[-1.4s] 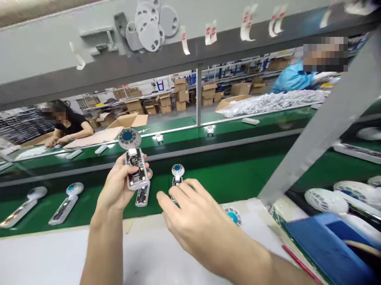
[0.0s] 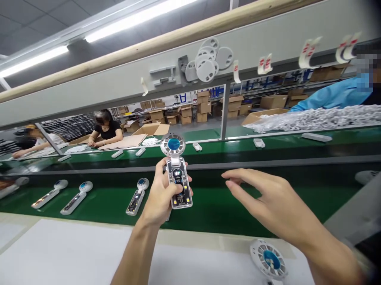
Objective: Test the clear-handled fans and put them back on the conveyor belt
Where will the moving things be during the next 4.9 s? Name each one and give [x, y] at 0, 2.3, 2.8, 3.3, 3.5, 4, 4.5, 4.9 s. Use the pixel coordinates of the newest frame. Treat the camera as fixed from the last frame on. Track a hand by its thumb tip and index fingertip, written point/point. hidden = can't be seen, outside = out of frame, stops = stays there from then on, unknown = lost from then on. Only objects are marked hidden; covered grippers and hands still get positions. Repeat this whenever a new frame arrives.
clear-handled white fan: [177, 172] hidden hidden hidden [169, 197] stops
clear-handled white fan: hidden outside outside outside [324, 202] [352, 205] hidden [326, 146]
right hand: [230, 181]/[222, 179] [236, 179]/[235, 180] [243, 180]/[246, 171] [261, 191]/[275, 182] [270, 194]/[282, 188] [253, 182]/[255, 183] [265, 165]/[261, 147] [283, 171]/[276, 136]

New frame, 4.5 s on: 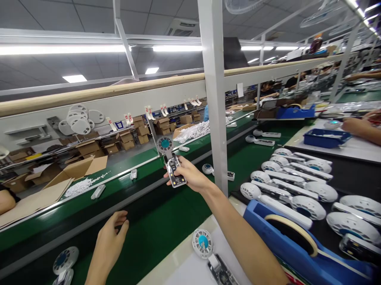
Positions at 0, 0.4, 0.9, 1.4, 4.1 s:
clear-handled white fan: [171, 162] [158, 160] [140, 167] hidden hidden
left hand: [128, 218]/[127, 215] [128, 218]/[130, 214] [128, 219]/[130, 214] [128, 219]/[130, 214] [129, 224]/[133, 223]
right hand: [173, 173]/[169, 160] [171, 177]/[165, 154] [168, 182]/[161, 156] [169, 185]/[163, 150] unknown

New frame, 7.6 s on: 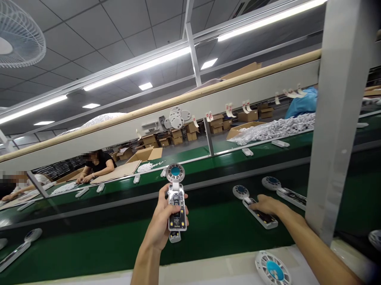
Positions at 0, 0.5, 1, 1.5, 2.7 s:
clear-handled white fan: [176, 198] [176, 197] [180, 197] [179, 198] [185, 200]
clear-handled white fan: [255, 207] [232, 199] [224, 182] [220, 184] [216, 187]
left hand: [182, 204]/[174, 184] [181, 206]/[176, 184] [187, 207]/[184, 189] [186, 208]/[184, 189] [191, 212]/[185, 186]
right hand: [249, 203]/[255, 203] [227, 204]/[231, 199] [222, 188]/[219, 169] [218, 190]/[217, 163] [216, 193]/[213, 165]

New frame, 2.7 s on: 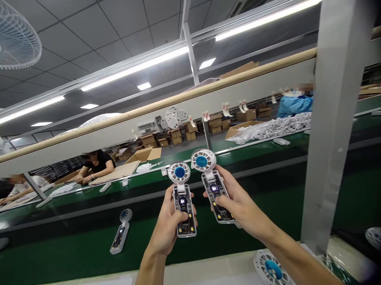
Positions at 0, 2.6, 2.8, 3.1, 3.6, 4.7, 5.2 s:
clear-handled white fan: [183, 200] [159, 219] [175, 214] [185, 215] [188, 221] [161, 230] [161, 230]
clear-handled white fan: [213, 187] hidden hidden [229, 198] [221, 201] [203, 228] [203, 228]
clear-handled white fan: hidden hidden hidden hidden [157, 220] [134, 223] [136, 192]
left hand: [189, 212]/[183, 187] [170, 197]/[166, 204] [187, 200]/[181, 203] [191, 200]/[180, 195] [194, 211]/[181, 196] [142, 221]/[133, 221] [151, 197]/[143, 198]

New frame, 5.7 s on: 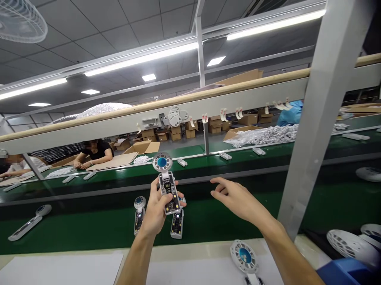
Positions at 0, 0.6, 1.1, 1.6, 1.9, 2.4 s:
clear-handled white fan: [167, 184] [187, 194] [188, 196] [186, 194] [185, 194] [182, 193]
left hand: [174, 191]/[166, 178] [192, 206]/[182, 180] [194, 211]/[183, 180] [192, 206]/[182, 180] [191, 205]/[179, 180] [189, 204]/[178, 179]
right hand: [212, 190]/[209, 183] [196, 194]/[196, 164] [197, 194]/[197, 163] [199, 195]/[206, 161] [202, 196]/[202, 166] [202, 195]/[200, 169]

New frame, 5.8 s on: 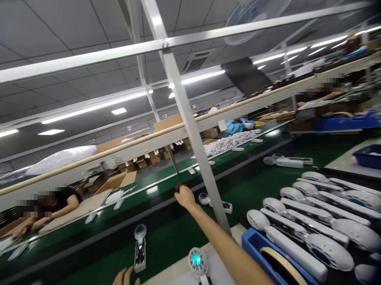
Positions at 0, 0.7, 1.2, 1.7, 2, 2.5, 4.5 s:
clear-handled white fan: [215, 203] [191, 222] [136, 275] outside outside outside hidden
right hand: [174, 192]/[178, 190] [194, 198]/[196, 198] [159, 233]/[159, 239] [141, 277]/[142, 282] [145, 271]/[146, 275] [145, 276]/[146, 277] unknown

